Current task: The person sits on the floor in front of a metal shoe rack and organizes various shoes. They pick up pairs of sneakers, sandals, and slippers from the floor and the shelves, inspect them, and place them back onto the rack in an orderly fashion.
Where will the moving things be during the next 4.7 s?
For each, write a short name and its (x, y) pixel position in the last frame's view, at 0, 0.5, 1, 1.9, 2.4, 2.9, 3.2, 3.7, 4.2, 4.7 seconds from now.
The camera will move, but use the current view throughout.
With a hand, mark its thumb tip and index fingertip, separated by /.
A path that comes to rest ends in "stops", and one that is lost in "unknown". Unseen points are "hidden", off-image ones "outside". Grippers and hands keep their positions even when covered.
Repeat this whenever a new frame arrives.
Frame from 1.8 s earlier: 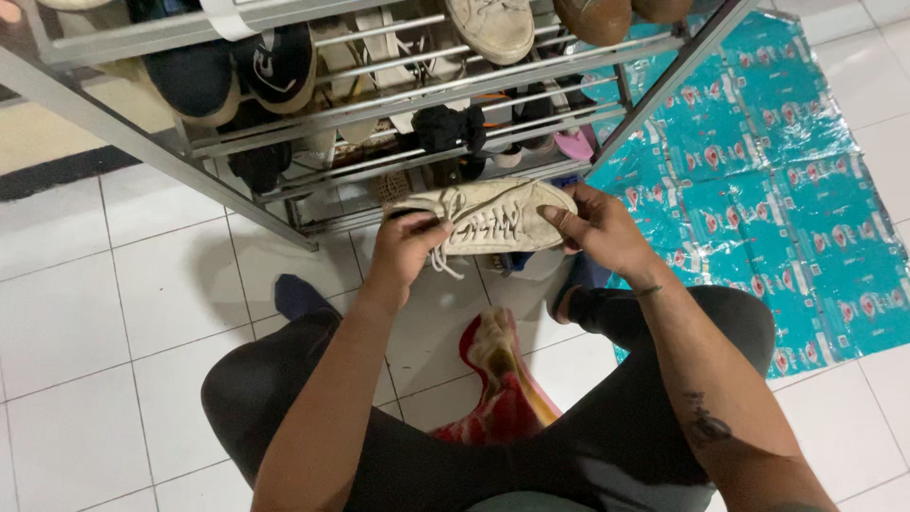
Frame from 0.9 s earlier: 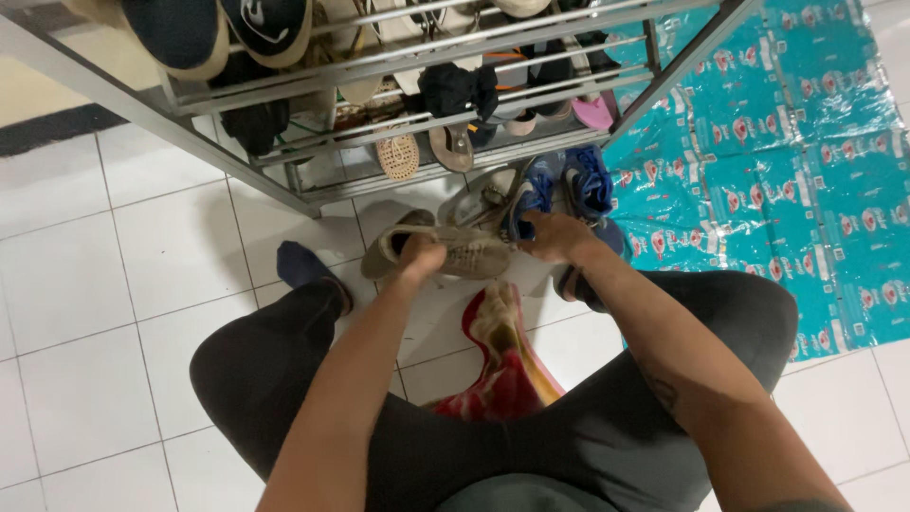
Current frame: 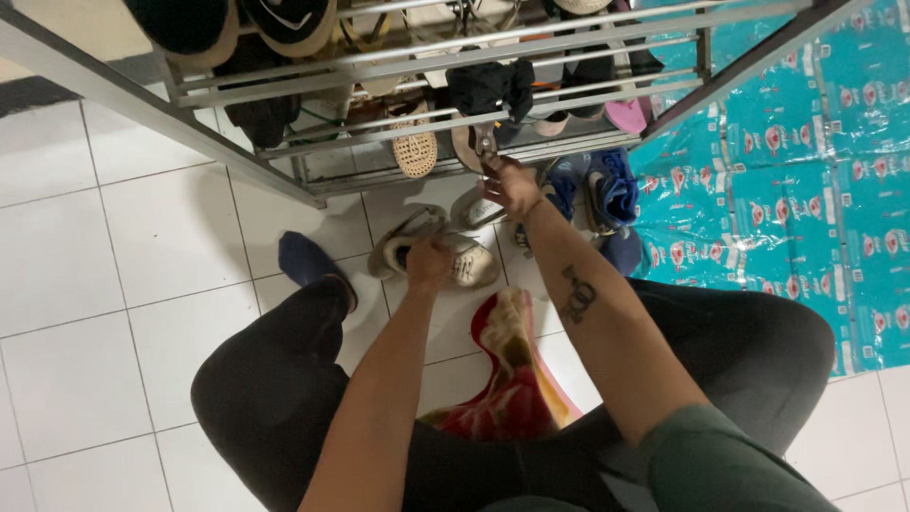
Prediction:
brown studded-strap sandal: (476, 146) (476, 169) (458, 234) (433, 221) (385, 210) (392, 206) (401, 196) (395, 211) (467, 241) (504, 264)
brown studded-strap sandal: hidden hidden hidden hidden hidden hidden hidden (481, 154) (576, 156) (531, 173)
left hand: (444, 245)/(440, 244) (440, 236)/(440, 229) (417, 207)/(399, 197) (395, 220)/(388, 191) (380, 223)/(376, 208) (403, 228)/(394, 223) (408, 226)/(393, 220) (389, 225)/(380, 220) (431, 213)/(427, 194) (450, 185)/(441, 170)
right hand: (489, 156)/(485, 159) (500, 204)/(501, 185) (522, 236)/(511, 215) (518, 159)/(504, 147) (505, 165)/(499, 165) (477, 116)/(471, 124) (469, 110)/(461, 113) (492, 162)/(488, 162) (648, 163)/(637, 157) (617, 160)/(600, 143)

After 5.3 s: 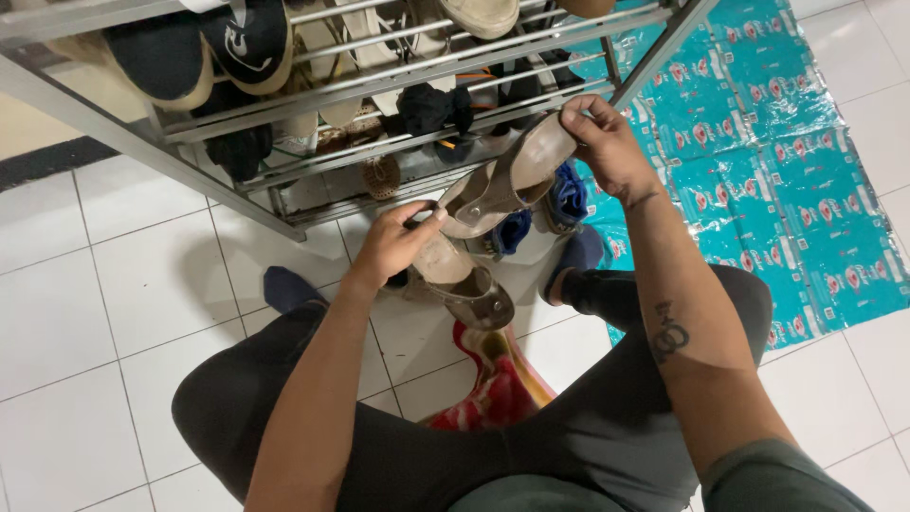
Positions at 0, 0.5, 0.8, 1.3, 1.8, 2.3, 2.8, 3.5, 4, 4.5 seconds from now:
brown studded-strap sandal: (461, 280) (478, 278) (482, 279) (458, 208) (443, 156) (464, 138) (461, 142) (581, 111) (586, 57) (598, 59)
brown studded-strap sandal: (509, 174) (500, 171) (504, 176) (553, 84) (570, 69) (533, 65) stops
left hand: (443, 215)/(438, 211) (443, 225)/(442, 224) (443, 220)/(444, 223) (392, 184)/(404, 200) (399, 181)/(406, 184) (419, 171)/(423, 169) (445, 183)/(431, 172) (539, 163)/(517, 138) (539, 101)/(502, 67) (551, 86)/(514, 62)
right hand: (569, 115)/(565, 112) (544, 127)/(543, 109) (553, 121)/(546, 117) (602, 106)/(606, 105) (578, 90)/(575, 92) (536, 75)/(532, 77) (516, 132)/(515, 141) (581, 163)/(590, 148) (591, 77)/(594, 61) (586, 56)/(611, 50)

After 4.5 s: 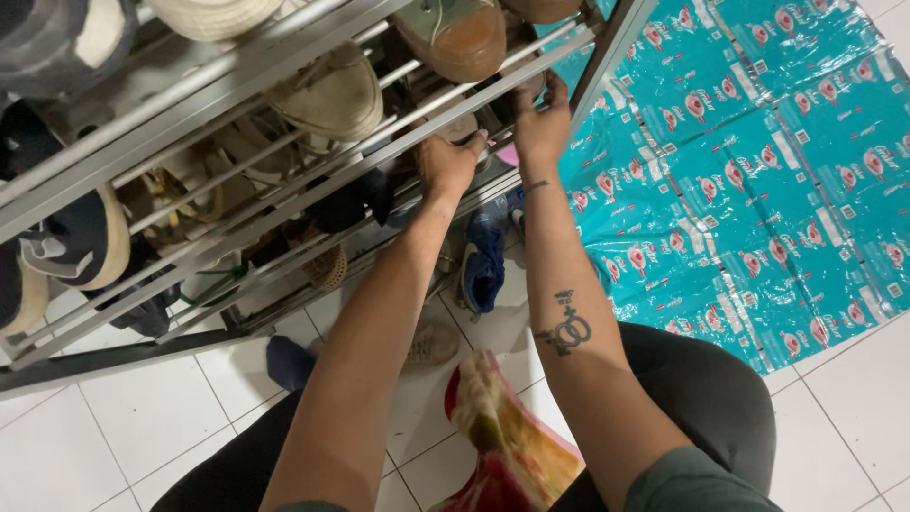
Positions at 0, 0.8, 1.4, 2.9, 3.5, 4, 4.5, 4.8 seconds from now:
brown studded-strap sandal: (458, 125) (464, 108) (490, 116) stops
bundle of black socks: (351, 202) (351, 202) (344, 196) outside outside outside outside outside
left hand: (486, 130)/(440, 111) (503, 104)/(458, 87) (326, 225)/(307, 202) (112, 337)/outside (54, 371)/outside (65, 362)/outside (67, 359)/outside (69, 354)/outside
right hand: (520, 83)/(549, 66) (525, 92)/(553, 65) (327, 223)/(361, 166) (61, 209)/outside outside outside outside outside

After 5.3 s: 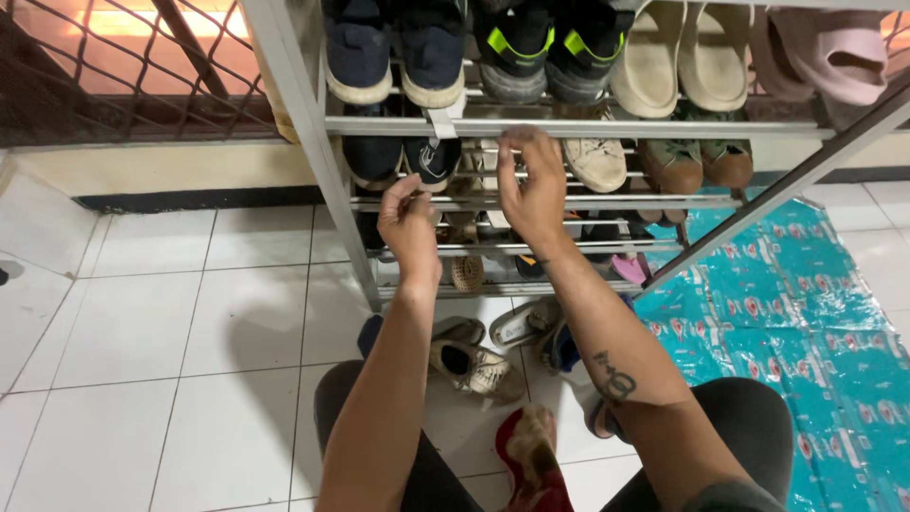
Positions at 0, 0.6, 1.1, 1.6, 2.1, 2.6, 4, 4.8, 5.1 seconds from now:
white thin-strap sandal: hidden (538, 182) (538, 182) (546, 186) (543, 221) (523, 240) (468, 222) (522, 268) (558, 298)
white thin-strap sandal: (498, 174) (498, 174) (498, 174) (498, 174) (498, 174) (498, 174) (498, 183) (574, 269) (586, 302)
left hand: (426, 195)/(420, 177) (468, 237)/(469, 230) (488, 230)/(493, 238) (503, 232)/(502, 237) (482, 225)/(483, 223) (470, 222)/(474, 228) (482, 250)/(473, 245) (514, 301)/(516, 300) (534, 333)/(538, 331)
right hand: (504, 150)/(504, 142) (528, 231)/(530, 244) (535, 221)/(539, 221) (529, 209)/(535, 194) (528, 225)/(532, 221) (563, 256)/(562, 249) (518, 221)/(517, 212) (626, 239)/(617, 253) (604, 239)/(603, 260)

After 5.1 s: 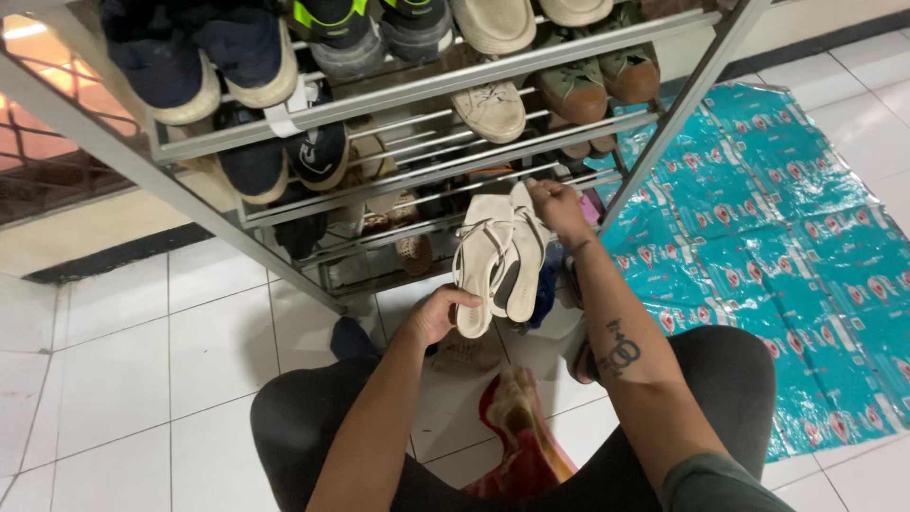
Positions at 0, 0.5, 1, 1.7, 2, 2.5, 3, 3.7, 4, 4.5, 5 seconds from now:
white thin-strap sandal: (481, 262) (495, 258) (467, 245) (448, 212) (439, 190) (446, 172) (467, 164) (474, 158) (482, 150) (484, 156) hidden
white thin-strap sandal: (525, 253) (521, 280) (491, 266) (522, 183) (517, 162) (525, 140) stops
left hand: (477, 299)/(486, 293) (479, 292)/(493, 285) (469, 277)/(475, 273) (457, 244)/(464, 239) (449, 220)/(456, 219) (445, 188)/(449, 192) (467, 169)/(461, 172) (481, 152)/(462, 142) (495, 159)/(464, 137) (483, 149)/(479, 143) (486, 143)/(477, 129)
right hand: (530, 181)/(535, 204) (530, 199)/(506, 200) (504, 271)/(507, 267) (536, 216)/(536, 210) (519, 168)/(518, 169) (525, 145)/(523, 146) (525, 157)/(541, 154) (492, 165)/(502, 154) (516, 161)/(541, 141) (511, 154)/(522, 136) (510, 154)/(525, 142)

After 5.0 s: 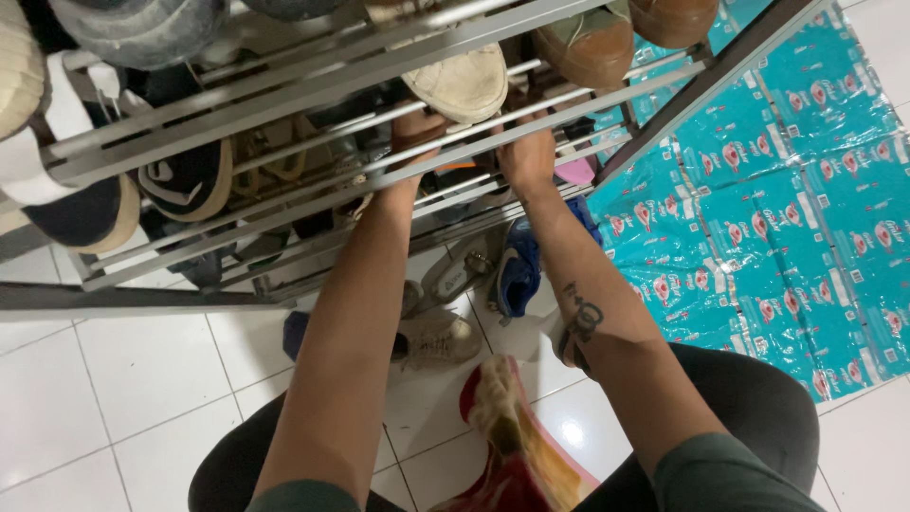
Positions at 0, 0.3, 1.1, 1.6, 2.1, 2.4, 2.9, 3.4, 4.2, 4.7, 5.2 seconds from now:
tan flip-flop with olive straps: (282, 156) (282, 156) (282, 156) (331, 164) (396, 199) (418, 263) (404, 306) (325, 313) (256, 330) (273, 318) (303, 269)
tan flip-flop with olive straps: (274, 224) (274, 224) (274, 224) (274, 224) (274, 224) (274, 224) (274, 224) (274, 224) (277, 208) (359, 213) (420, 248)
left hand: (464, 110)/(450, 87) (448, 134)/(423, 101) (299, 244)/(302, 234) (326, 240)/(329, 243) (319, 244)/(314, 236) (347, 266)/(302, 245) (357, 335)/(364, 315) (312, 333)/(329, 319) (278, 347)/(304, 334) (293, 335)/(311, 326) (318, 303)/(329, 291)
right hand: (495, 125)/(514, 107) (491, 131)/(515, 104) (357, 213)/(364, 200) (357, 173)/(351, 178) (444, 207)/(446, 212) (480, 238)/(475, 232) (452, 247)/(448, 235) (384, 205)/(386, 205) (317, 183)/(318, 189) (433, 171)/(430, 174) (452, 154)/(437, 155)

